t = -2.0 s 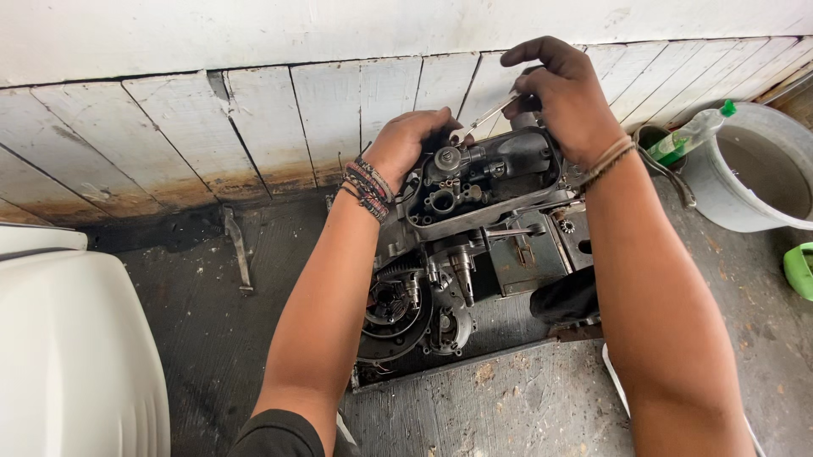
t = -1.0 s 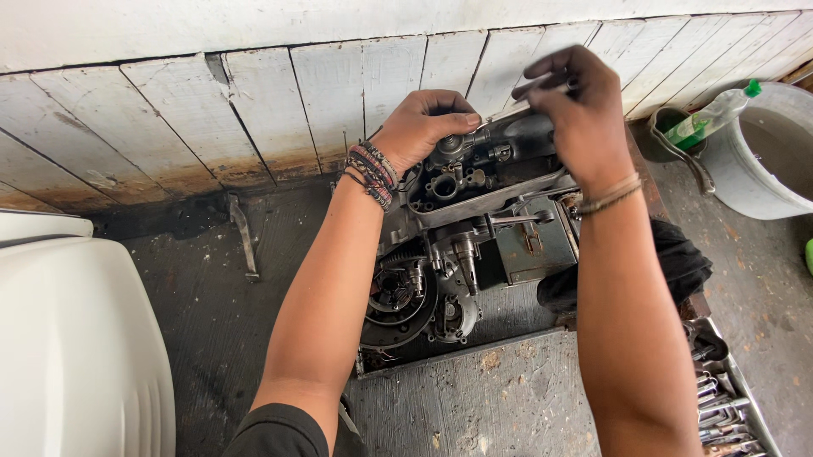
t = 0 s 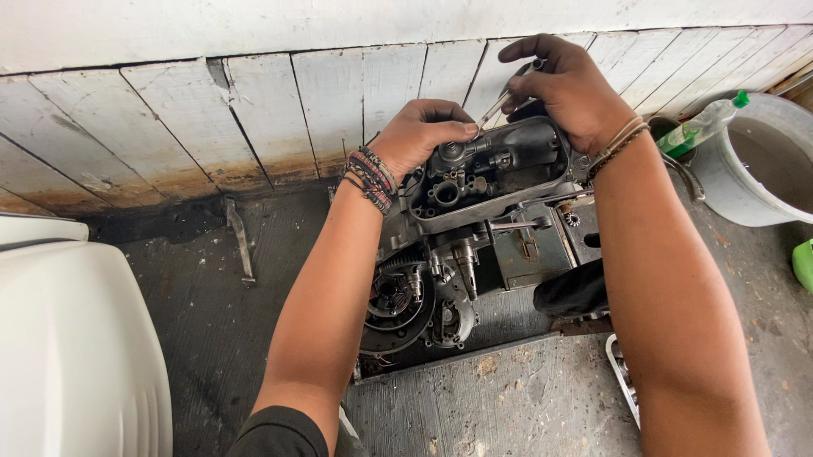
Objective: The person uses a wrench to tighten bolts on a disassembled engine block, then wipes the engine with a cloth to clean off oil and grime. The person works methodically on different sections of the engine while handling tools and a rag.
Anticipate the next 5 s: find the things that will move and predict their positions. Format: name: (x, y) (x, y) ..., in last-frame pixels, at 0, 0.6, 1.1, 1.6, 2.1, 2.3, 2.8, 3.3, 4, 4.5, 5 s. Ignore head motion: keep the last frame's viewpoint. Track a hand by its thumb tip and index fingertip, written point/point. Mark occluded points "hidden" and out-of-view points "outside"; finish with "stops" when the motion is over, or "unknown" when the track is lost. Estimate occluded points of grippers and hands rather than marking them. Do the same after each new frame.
small silver combination wrench: (506, 96) (523, 144) (528, 108) (511, 105) (528, 149) (543, 125) (501, 97) (517, 145) (514, 106) (524, 132) (542, 135)
left hand: (479, 134)/(475, 139) (479, 133)/(478, 137) (470, 123)/(467, 124) (474, 135)/(475, 137) (481, 135)/(478, 136) (476, 124)/(472, 123) (477, 130)/(474, 133) (482, 135)/(480, 143) (478, 131)/(474, 130) (481, 135)/(477, 141) (482, 124)/(478, 136)
right hand: (513, 91)/(506, 65) (539, 152)/(523, 140) (547, 100)/(540, 74) (515, 91)/(501, 81) (537, 162)/(534, 133) (563, 125)/(566, 96) (511, 95)/(492, 70) (535, 149)/(525, 133) (524, 100)/(513, 70) (542, 124)/(534, 104) (557, 137)/(568, 98)

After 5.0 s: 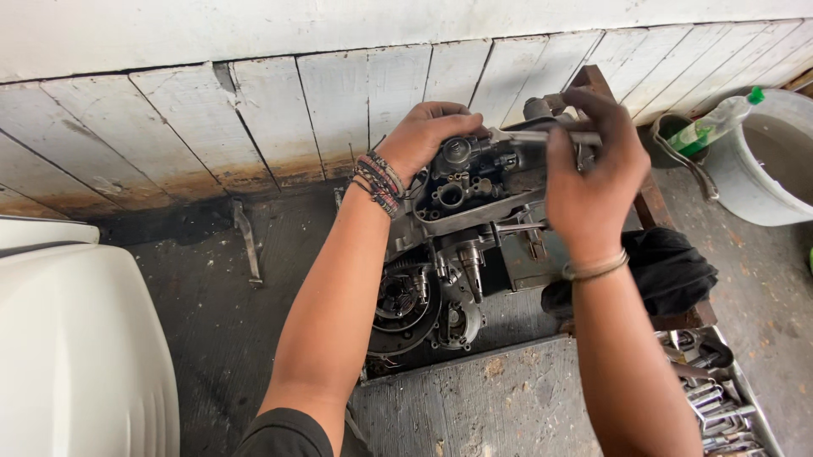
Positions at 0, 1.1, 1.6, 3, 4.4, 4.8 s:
small silver combination wrench: (542, 136) (508, 161) (523, 123) (518, 110) (514, 112) (506, 108)
right hand: (559, 138)/(569, 99) (516, 169)/(506, 158) (540, 115)/(533, 93) (522, 104)/(510, 85) (522, 103)/(506, 88) (520, 101)/(500, 88)

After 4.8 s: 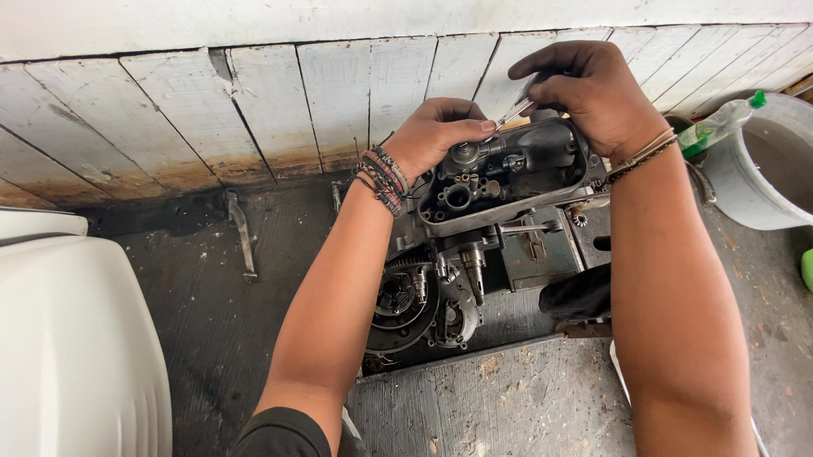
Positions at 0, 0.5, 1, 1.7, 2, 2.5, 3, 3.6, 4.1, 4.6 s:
small silver combination wrench: (521, 105) (528, 162) (550, 123) (527, 105) (529, 155) (556, 135) (527, 102) (523, 98) (530, 143) (526, 167)
left hand: (494, 132)/(488, 138) (496, 138)/(493, 140) (491, 118)/(488, 125) (492, 131)/(488, 138) (493, 133)/(489, 136) (486, 116)/(493, 139) (488, 129)/(488, 129) (483, 130)/(484, 128) (487, 133)/(489, 139) (492, 135)/(490, 138)
right hand: (537, 99)/(516, 84) (539, 169)/(527, 149) (562, 115)/(575, 72) (531, 92)/(520, 68) (538, 162)/(538, 156) (582, 130)/(597, 91) (539, 86)/(533, 55) (524, 89)/(517, 67) (557, 134)/(544, 116) (525, 168)/(517, 154)

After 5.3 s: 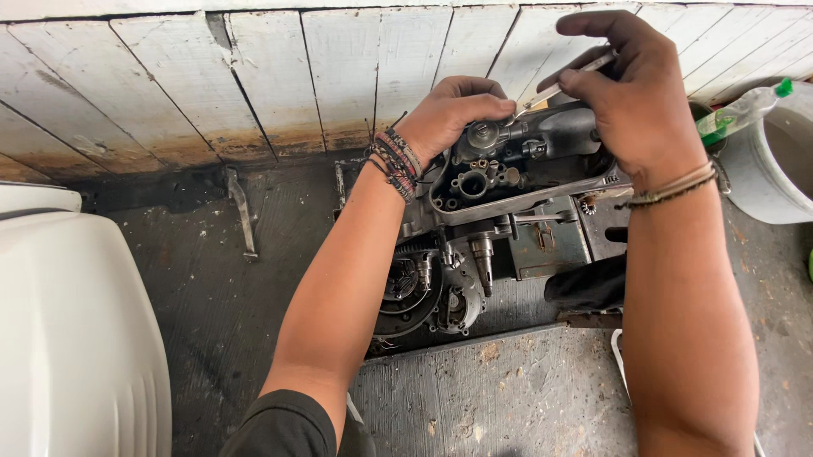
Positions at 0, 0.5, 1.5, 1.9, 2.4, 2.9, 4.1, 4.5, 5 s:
small silver combination wrench: (556, 88) (563, 141) (563, 82) (557, 96) (580, 130) (570, 95) (576, 130) (569, 105) (552, 89)
left hand: (513, 112)/(507, 108) (517, 117)/(512, 126) (508, 108)/(509, 107) (510, 114)/(503, 117) stops
right hand: (564, 82)/(562, 34) (570, 142)/(579, 121) (566, 77)/(569, 36) (564, 91)/(555, 58) (594, 126)/(642, 74) (591, 86)/(606, 30) (588, 139)/(610, 103) (587, 101)/(593, 50) (549, 99)/(537, 42)

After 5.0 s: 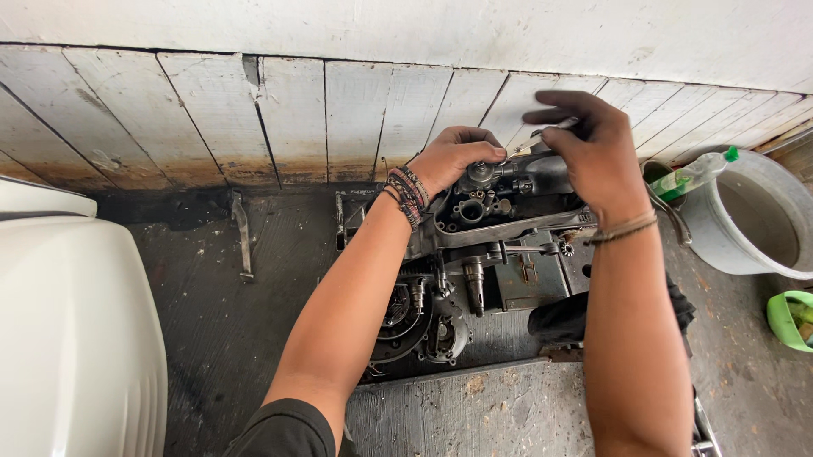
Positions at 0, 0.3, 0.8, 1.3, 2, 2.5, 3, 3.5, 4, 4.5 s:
small silver combination wrench: (540, 138) (546, 170) (554, 161) (538, 131) (544, 181) (555, 173) (542, 130) (544, 178) (567, 160) (545, 131)
right hand: (538, 146)/(529, 102) (557, 176)/(562, 139) (566, 167)/(586, 116) (541, 129)/(540, 86) (542, 186)/(598, 145) (565, 180)/(611, 136) (543, 132)/(550, 81) (538, 187)/(566, 155) (569, 165)/(608, 121) (539, 133)/(546, 90)

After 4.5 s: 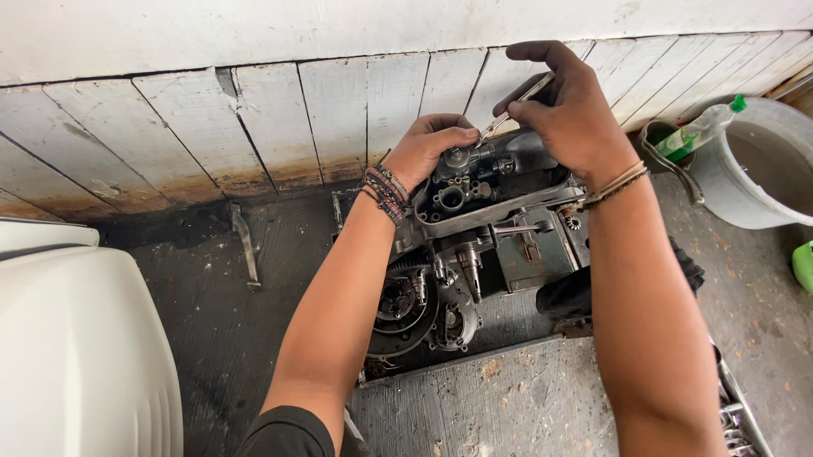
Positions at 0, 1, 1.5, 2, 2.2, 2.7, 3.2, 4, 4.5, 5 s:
small silver combination wrench: (513, 108) (526, 111) (506, 107) (510, 109) (518, 117) (522, 161) (531, 134) (523, 136) (542, 153) (508, 111)
right hand: (507, 111)/(509, 65) (521, 117)/(531, 65) (506, 113)/(493, 80) (508, 109)/(500, 78) (514, 120)/(513, 92) (509, 160)/(513, 138) (532, 139)/(540, 97) (513, 138)/(512, 112) (536, 157)/(542, 114) (500, 117)/(487, 84)

